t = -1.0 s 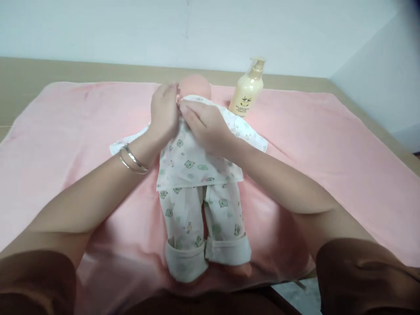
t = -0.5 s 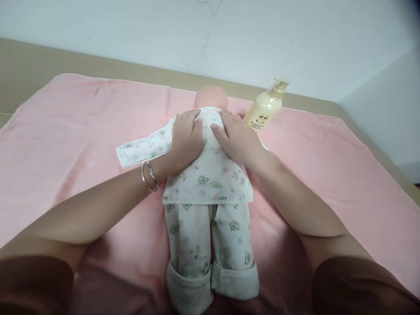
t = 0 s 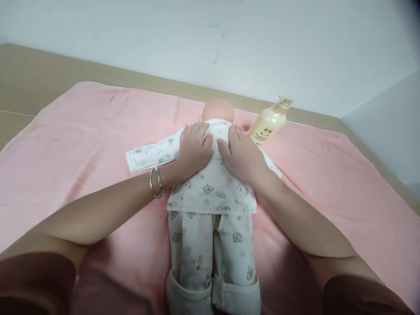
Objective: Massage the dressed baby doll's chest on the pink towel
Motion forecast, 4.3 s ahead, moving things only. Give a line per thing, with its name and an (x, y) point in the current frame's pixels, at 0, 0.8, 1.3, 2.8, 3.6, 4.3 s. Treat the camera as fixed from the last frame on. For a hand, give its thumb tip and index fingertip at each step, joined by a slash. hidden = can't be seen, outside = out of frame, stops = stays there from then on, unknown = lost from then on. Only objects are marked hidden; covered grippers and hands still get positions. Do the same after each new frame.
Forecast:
left hand: (207, 135)/(211, 130) (211, 136)/(210, 132) (212, 137)/(209, 136) (211, 139)/(215, 136) (209, 136)/(210, 137) (209, 130)/(208, 138)
right hand: (219, 140)/(225, 126) (221, 140)/(223, 136) (220, 139)/(219, 133) (219, 136)/(223, 131) (218, 145)/(219, 138) (220, 139)/(221, 139)

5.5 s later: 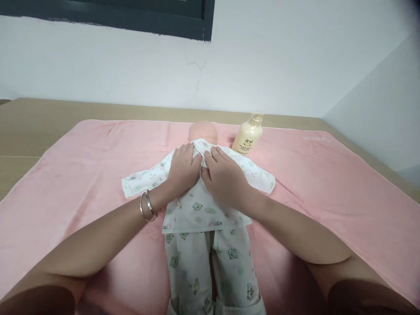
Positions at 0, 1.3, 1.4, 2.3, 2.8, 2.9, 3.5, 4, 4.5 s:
left hand: (196, 153)/(200, 153) (198, 157)/(202, 148) (199, 157)/(202, 148) (227, 88)/(237, 90) (230, 100)/(235, 105) (229, 101)/(233, 106) (194, 130)/(218, 134) (184, 92)/(196, 91) (183, 87)/(197, 85)
right hand: (204, 165)/(203, 153) (206, 157)/(201, 140) (208, 153)/(205, 132) (238, 111)/(252, 83) (240, 115)/(241, 101) (239, 115)/(241, 101) (192, 164)/(184, 127) (175, 104)/(163, 82) (187, 118)/(177, 92)

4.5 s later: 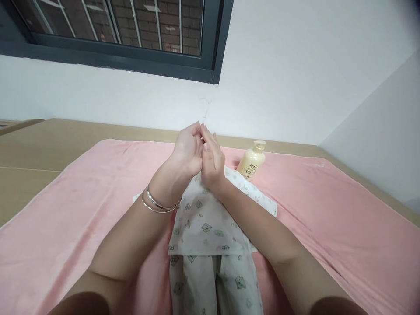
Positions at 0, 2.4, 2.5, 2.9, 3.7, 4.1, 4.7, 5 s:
right hand: (203, 146)/(196, 125) (229, 165)/(222, 158) (222, 168)/(216, 160) (211, 178)/(205, 168) (211, 185)/(205, 171) (216, 177)/(221, 167) (218, 178)/(216, 176) (219, 170)/(221, 169)

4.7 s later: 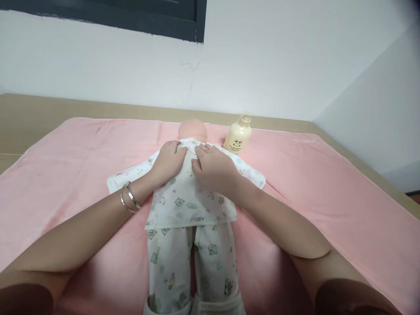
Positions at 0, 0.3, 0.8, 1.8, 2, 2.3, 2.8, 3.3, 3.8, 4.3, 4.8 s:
left hand: (185, 149)/(188, 151) (194, 159)/(191, 148) (190, 157)/(188, 149) (185, 153)/(187, 148) (187, 158)/(188, 150) (188, 158)/(189, 151) (185, 152)/(187, 154) (188, 158)/(189, 153) (188, 158)/(187, 150) (190, 162)/(186, 149) (186, 155)/(190, 146)
right hand: (196, 157)/(196, 155) (199, 149)/(203, 148) (197, 151)/(202, 144) (193, 160)/(197, 146) (194, 156)/(201, 144) (196, 155)/(200, 149) (196, 156)/(198, 150) (197, 153)/(200, 152) (200, 156)/(200, 153) (200, 155)/(200, 147) (196, 150)/(193, 142)

